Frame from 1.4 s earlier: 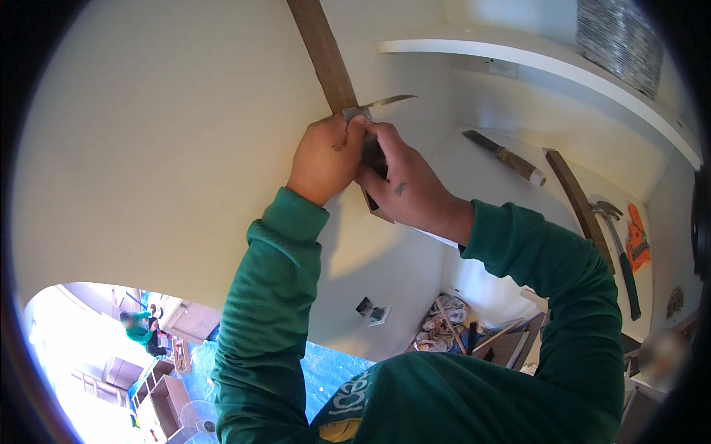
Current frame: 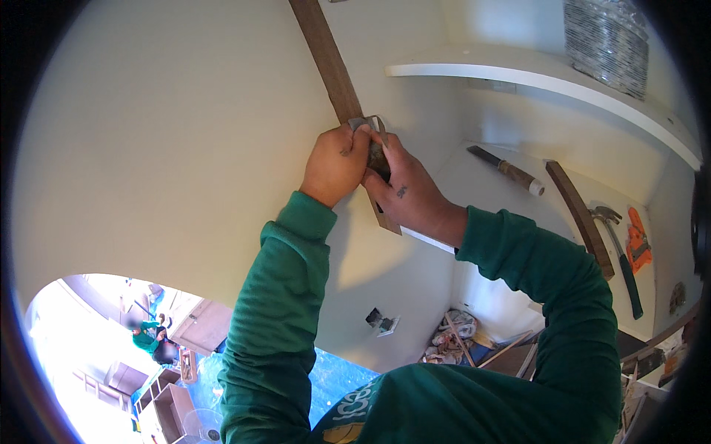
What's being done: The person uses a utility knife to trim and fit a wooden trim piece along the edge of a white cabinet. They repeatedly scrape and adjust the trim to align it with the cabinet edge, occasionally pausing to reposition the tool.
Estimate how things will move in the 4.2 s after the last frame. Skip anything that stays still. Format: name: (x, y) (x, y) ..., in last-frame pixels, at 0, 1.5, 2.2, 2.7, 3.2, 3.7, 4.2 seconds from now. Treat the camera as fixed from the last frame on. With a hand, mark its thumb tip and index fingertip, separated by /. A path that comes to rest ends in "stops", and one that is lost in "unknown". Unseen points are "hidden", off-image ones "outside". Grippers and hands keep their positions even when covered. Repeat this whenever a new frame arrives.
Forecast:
flat metal scraper blade: (373, 150) (374, 137) (380, 146) (376, 134) (376, 134) stops
left hand: (366, 128)/(361, 142) (368, 116)/(357, 133) (371, 132)/(360, 146) (365, 118)/(356, 134) (364, 113)/(356, 128) (368, 108)/(360, 120) (368, 107)/(361, 118)
right hand: (366, 175)/(371, 138) (365, 158)/(371, 131) (371, 168)/(379, 137) (366, 158)/(373, 119) (366, 154)/(369, 118) (370, 146)/(372, 114) (369, 145)/(371, 110)

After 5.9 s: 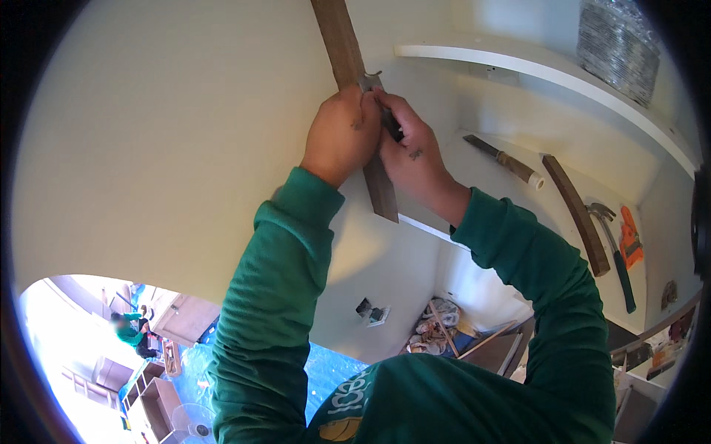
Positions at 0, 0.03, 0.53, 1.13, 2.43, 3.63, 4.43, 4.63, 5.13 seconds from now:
flat metal scraper blade: (383, 110) (382, 109) (384, 98) (380, 97) (381, 87) (383, 67) (383, 60) (382, 58) (381, 53)
left hand: (371, 96)/(363, 107) (370, 95)/(362, 106) (372, 82)/(364, 95) (366, 80)/(359, 94) (367, 72)/(358, 85) (368, 51)/(357, 65) (366, 39)/(356, 56) (366, 39)/(356, 57) (365, 33)/(355, 50)
right hand: (375, 126)/(374, 93) (374, 126)/(373, 92) (375, 113)/(374, 79) (372, 112)/(370, 77) (372, 100)/(372, 65) (372, 78)/(370, 48) (370, 68)/(370, 38) (370, 67)/(370, 38) (371, 59)/(370, 31)

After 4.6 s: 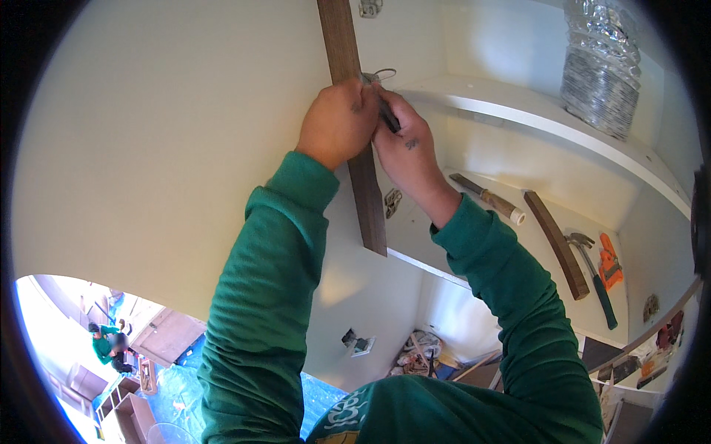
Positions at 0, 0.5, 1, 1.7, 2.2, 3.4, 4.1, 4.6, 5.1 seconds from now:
flat metal scraper blade: (383, 108) (383, 102) (383, 100) (395, 115) (374, 227) (368, 292) stops
left hand: (370, 88)/(359, 104) (370, 82)/(359, 97) (369, 82)/(362, 93) (345, 76)/(348, 83) (345, 51)/(358, 46) (326, 109)/(359, 93) (338, 173)/(361, 162) (336, 101)/(367, 70) (323, 105)/(365, 99)
right hand: (372, 115)/(374, 87) (374, 108)/(375, 80) (372, 106)/(373, 78) (381, 134)/(388, 105) (375, 250)/(365, 215) (385, 307)/(364, 290) stops

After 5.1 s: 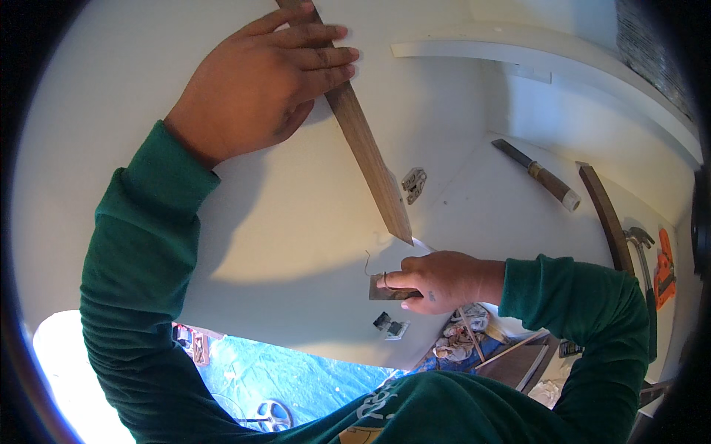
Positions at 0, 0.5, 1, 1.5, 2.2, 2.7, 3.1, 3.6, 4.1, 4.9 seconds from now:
flat metal scraper blade: (390, 289) (390, 288) (391, 287) (391, 287) (391, 286) (391, 286) (391, 287) (392, 286) (393, 286) (428, 327)
left hand: (297, 83)/(349, 63) (303, 122)/(355, 82) (276, 68)/(326, 18) (303, 104)/(358, 65) (347, 171)/(378, 142) (347, 166)/(375, 139) (312, 102)/(353, 65) (316, 112)/(356, 97) (336, 141)/(355, 133) (271, 19)/outside
right hand: (407, 306)/(385, 283) (406, 306)/(385, 283) (407, 307)/(386, 282) (407, 305)/(385, 281) (407, 305)/(387, 281) (406, 305)/(385, 280) (406, 306)/(385, 281) (407, 305)/(384, 281) (407, 305)/(385, 281) (443, 330)/(437, 317)

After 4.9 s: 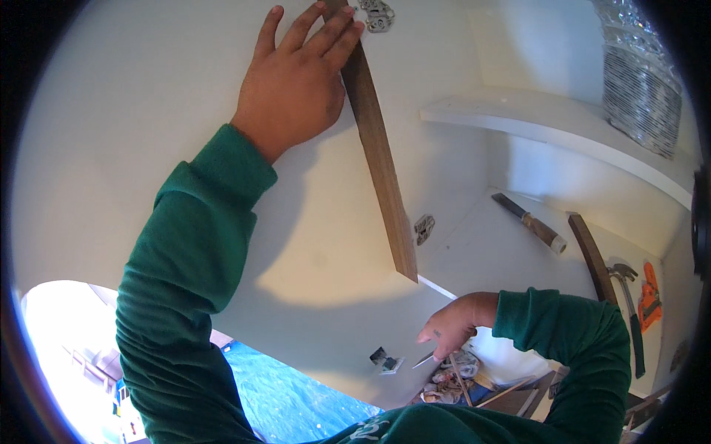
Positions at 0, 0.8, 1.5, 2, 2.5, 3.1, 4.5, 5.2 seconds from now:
flat metal scraper blade: (425, 359) (423, 346) (424, 344) (420, 342) (422, 340) (434, 335) stops
left hand: (329, 72)/(364, 24) (332, 14)/outside outside outside outside outside (424, 428)/(439, 418) (428, 426)/(440, 418)
right hand: (440, 361)/(434, 351) (438, 352)/(418, 341) (439, 351)/(418, 339) (433, 352)/(415, 341) (443, 351)/(422, 342) (441, 351)/(426, 336) (451, 345)/(432, 330) (452, 346)/(430, 331)

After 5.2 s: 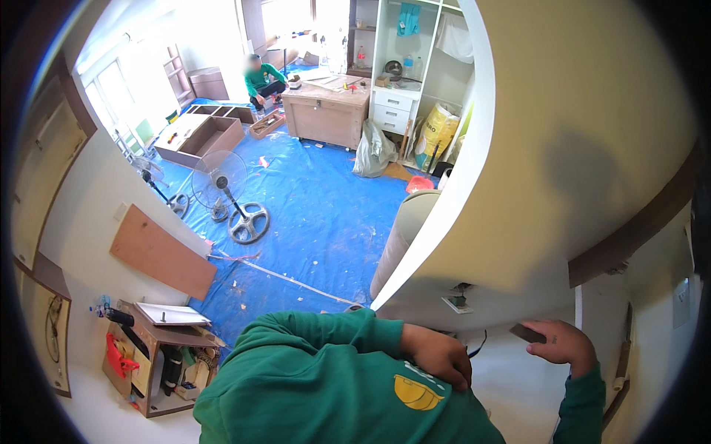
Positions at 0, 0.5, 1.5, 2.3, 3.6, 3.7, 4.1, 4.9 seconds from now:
left hand: (461, 388)/(465, 389) (462, 389)/(463, 389) (459, 393)/(463, 393) (457, 388)/(461, 388) (456, 388)/(460, 387) (457, 387)/(461, 387) (458, 386)/(462, 387) (422, 222)/(411, 194)

